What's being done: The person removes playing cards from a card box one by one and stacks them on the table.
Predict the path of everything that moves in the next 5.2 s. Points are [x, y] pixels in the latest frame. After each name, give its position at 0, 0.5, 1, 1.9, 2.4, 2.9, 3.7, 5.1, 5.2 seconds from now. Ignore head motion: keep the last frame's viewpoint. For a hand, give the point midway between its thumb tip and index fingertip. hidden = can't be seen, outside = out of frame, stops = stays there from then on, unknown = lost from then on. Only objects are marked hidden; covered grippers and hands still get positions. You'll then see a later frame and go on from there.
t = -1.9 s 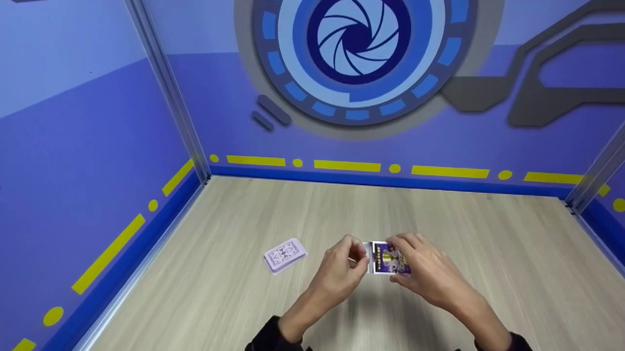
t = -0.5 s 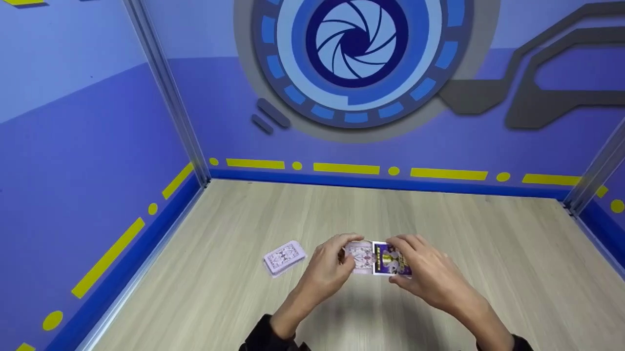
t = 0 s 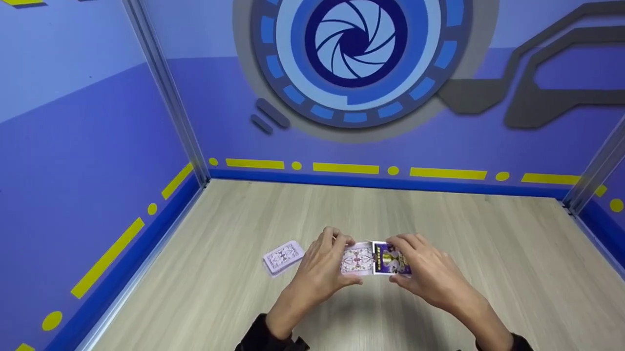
purple card box: [391, 257] [396, 253] [413, 242] [416, 241] [415, 243] [413, 245] [413, 244] [391, 258] [388, 261]
pink-backed playing card: [355, 258] [351, 249] [312, 227] [283, 240] [285, 247] [287, 252] [289, 252] [284, 255] [284, 255]
left hand: [361, 265] [354, 254] [314, 230] [287, 247] [289, 254] [288, 261] [290, 253] [363, 255] [364, 258]
right hand: [390, 264] [395, 259] [413, 247] [417, 246] [415, 249] [413, 250] [413, 250] [390, 264] [388, 267]

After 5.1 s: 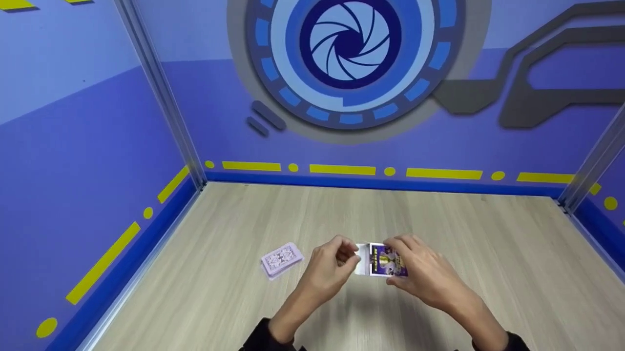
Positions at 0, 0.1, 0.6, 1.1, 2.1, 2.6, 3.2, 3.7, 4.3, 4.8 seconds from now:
purple card box: [388, 259] [385, 263] [379, 269] [379, 269] [387, 259] [385, 262] [393, 252] [408, 244] stops
pink-backed playing card: hidden hidden hidden hidden [352, 257] [349, 261] [334, 244] [295, 224] [279, 238] [283, 245]
left hand: [360, 257] [361, 259] [361, 267] [360, 270] [354, 252] [355, 265] [336, 248] [298, 230] [284, 243] [286, 252]
right hand: [387, 266] [385, 269] [379, 274] [379, 275] [386, 265] [384, 268] [394, 259] [409, 250] stops

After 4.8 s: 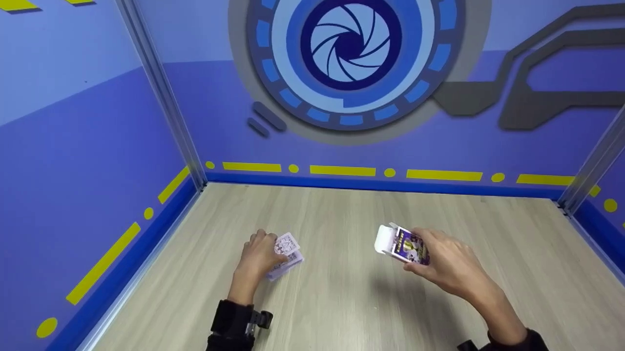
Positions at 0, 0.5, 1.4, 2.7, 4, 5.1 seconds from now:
purple card box: [410, 247] [408, 249] [407, 248] [387, 258] [384, 261] [391, 257]
pink-backed playing card: [283, 246] [285, 252] [288, 255] [281, 259] stops
pink-backed playing card: hidden hidden hidden hidden [356, 260] [339, 250]
left hand: [286, 253] [288, 261] [290, 254] [362, 261] [355, 258] [343, 254]
right hand: [410, 252] [409, 255] [408, 255] [387, 264] [382, 268] [391, 262]

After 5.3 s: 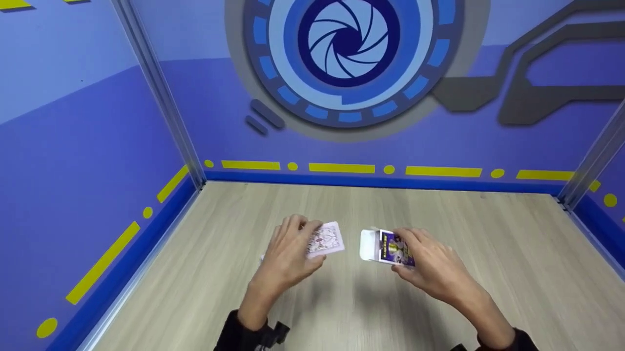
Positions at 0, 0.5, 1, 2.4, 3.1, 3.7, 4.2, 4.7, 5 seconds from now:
purple card box: [395, 249] [416, 234] [416, 236] [408, 241] [409, 239] [391, 250] [380, 260] stops
pink-backed playing card: [323, 240] [280, 219] [277, 235] [288, 252] [284, 257] stops
left hand: [325, 242] [283, 225] [279, 241] [287, 260] [299, 235] [356, 250] [360, 259] stops
right hand: [396, 253] [418, 240] [419, 241] [412, 248] [410, 246] [392, 256] [380, 265] stops

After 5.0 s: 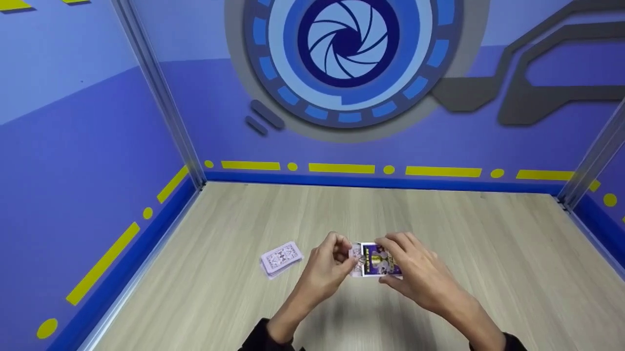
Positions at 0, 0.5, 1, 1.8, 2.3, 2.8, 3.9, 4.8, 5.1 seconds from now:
purple card box: [380, 259] [386, 254] [386, 256] [418, 233] [416, 235] [414, 237] [409, 238] [407, 241] [399, 246]
pink-backed playing card: [355, 259] [351, 253] [353, 255] [289, 227] [284, 236] [286, 245] [289, 252] [284, 255] [281, 256]
left hand: [357, 258] [354, 251] [354, 258] [293, 232] [289, 240] [290, 252] [290, 261] [323, 234] [349, 245]
right hand: [381, 265] [386, 260] [385, 261] [418, 239] [416, 242] [414, 243] [411, 246] [408, 249] [400, 253]

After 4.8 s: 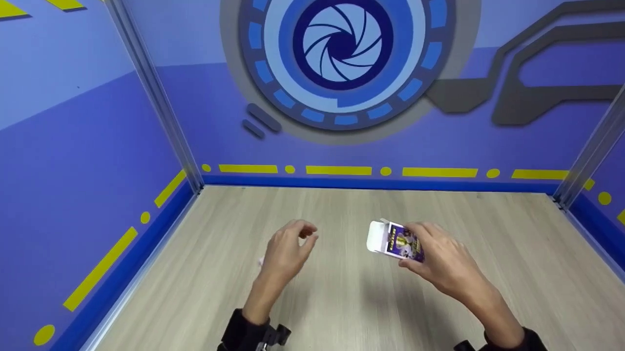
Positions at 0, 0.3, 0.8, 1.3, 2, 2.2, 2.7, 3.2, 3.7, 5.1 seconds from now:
purple card box: [403, 242] [395, 247] [384, 257] [380, 261] [382, 258] [384, 255] [383, 258] [390, 251] [399, 243] [399, 243]
pink-backed playing card: hidden hidden hidden hidden [357, 258] [354, 255] [351, 260] [344, 251] [301, 233] [283, 251]
left hand: [320, 236] [346, 246] [360, 260] [362, 261] [356, 256] [352, 250] [359, 266] [347, 254] [304, 237] [284, 261]
right hand: [404, 250] [396, 254] [384, 262] [380, 266] [382, 264] [383, 261] [382, 263] [391, 256] [400, 249] [400, 250]

